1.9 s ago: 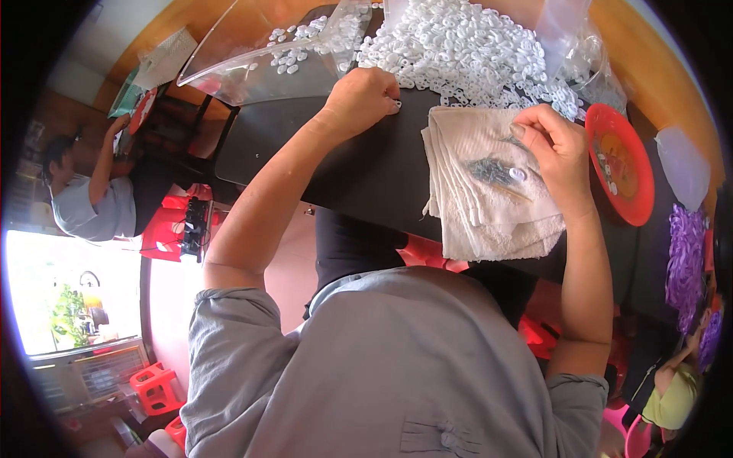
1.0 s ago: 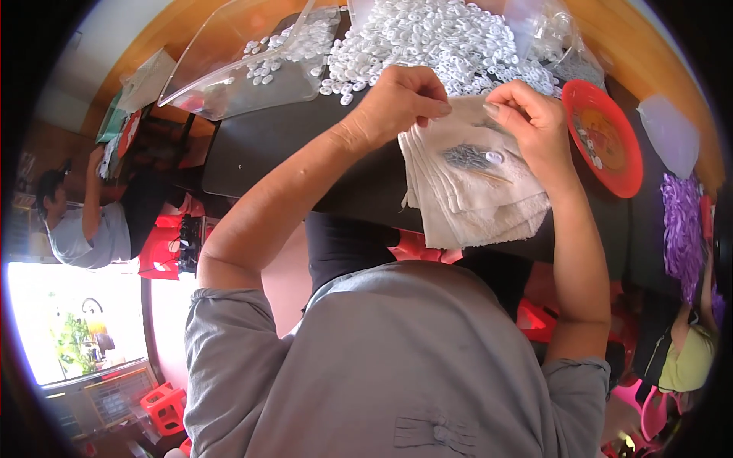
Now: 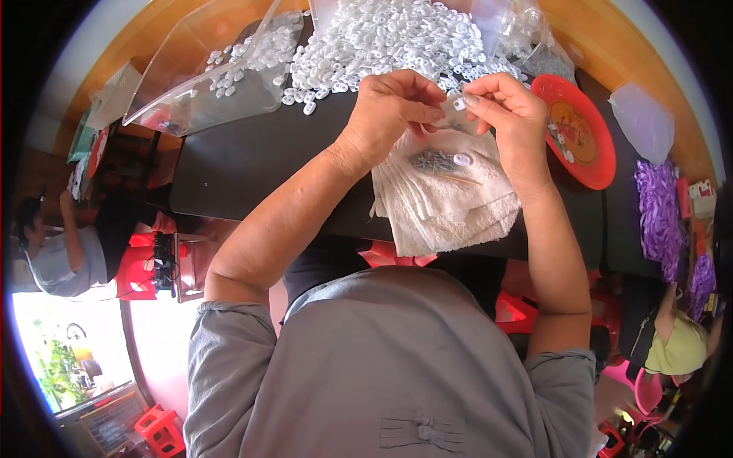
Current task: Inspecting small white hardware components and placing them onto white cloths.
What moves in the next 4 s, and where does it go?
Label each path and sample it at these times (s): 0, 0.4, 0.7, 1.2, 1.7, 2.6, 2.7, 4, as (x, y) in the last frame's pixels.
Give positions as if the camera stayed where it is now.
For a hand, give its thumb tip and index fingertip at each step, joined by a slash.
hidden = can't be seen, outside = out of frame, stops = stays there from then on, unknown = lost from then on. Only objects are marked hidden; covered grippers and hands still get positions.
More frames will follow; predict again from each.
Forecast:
white oval plastic cord-lock shell: (463, 159) (463, 159) (463, 159) (463, 159) (463, 159) (460, 160) (461, 159) (453, 96)
left hand: (439, 108)/(439, 100) (451, 104)/(446, 107) (438, 88)/(438, 95) (445, 97)/(440, 104) (445, 107)/(441, 109) (434, 96)/(431, 100) (435, 97)/(432, 101) (438, 101)/(436, 105)
right hand: (470, 100)/(465, 92) (467, 99)/(463, 90) (468, 96)/(463, 89) (463, 96)/(460, 93) (464, 105)/(462, 99) (470, 150)/(478, 146) (470, 154)/(478, 149) (461, 92)/(459, 94)

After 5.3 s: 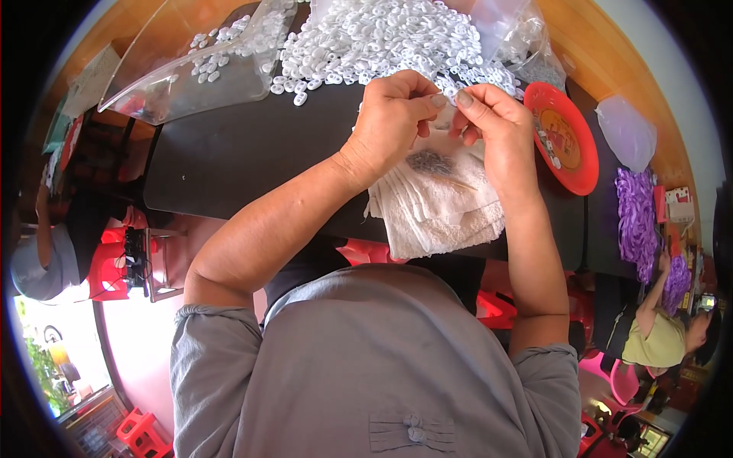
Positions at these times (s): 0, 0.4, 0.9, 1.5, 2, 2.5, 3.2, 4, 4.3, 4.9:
white oval plastic cord-lock shell: (454, 97) (453, 97) (448, 101) (463, 94) (462, 98) (469, 110) (469, 102) (469, 104) (469, 101) (463, 99)
small white plastic plunger insert: hidden hidden hidden (452, 94) (451, 97) (458, 114) (458, 102) hidden hidden hidden
left hand: (443, 98)/(439, 105) (441, 96)/(437, 102) (441, 99)/(437, 107) (446, 96)/(444, 105) (448, 101)/(445, 105) (466, 126)/(470, 98) (455, 109)/(451, 107) (454, 103)/(450, 104) (451, 91)/(452, 107) (454, 103)/(449, 109)
right hand: (461, 95)/(454, 102) (459, 96)/(450, 103) (455, 99)/(448, 108) (471, 95)/(460, 104) (471, 97)/(459, 106) (483, 101)/(465, 116) (478, 101)/(470, 106) (474, 105)/(469, 108) (476, 103)/(471, 104) (471, 102)/(465, 103)

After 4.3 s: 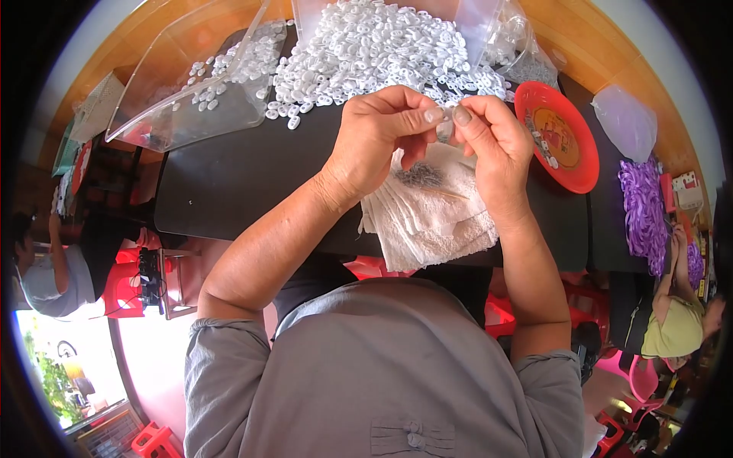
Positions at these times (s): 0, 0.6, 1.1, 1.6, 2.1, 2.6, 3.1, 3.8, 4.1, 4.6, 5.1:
left hand: (431, 102)/(435, 118) (437, 114)/(433, 120) (431, 121)/(425, 118) (432, 124)/(431, 115) (429, 111)/(430, 110) (432, 108)/(433, 121) (428, 105)/(426, 115) (430, 108)/(429, 116) (425, 103)/(427, 112) (432, 108)/(431, 113) (434, 113)/(428, 118)
right hand: (458, 111)/(454, 113) (453, 111)/(448, 112) (462, 108)/(456, 110) (458, 111)/(446, 111) (455, 112)/(452, 113) (448, 117)/(449, 115) (459, 108)/(456, 99) (449, 113)/(447, 98) (457, 104)/(449, 96) (457, 104)/(450, 103) (449, 109)/(447, 114)

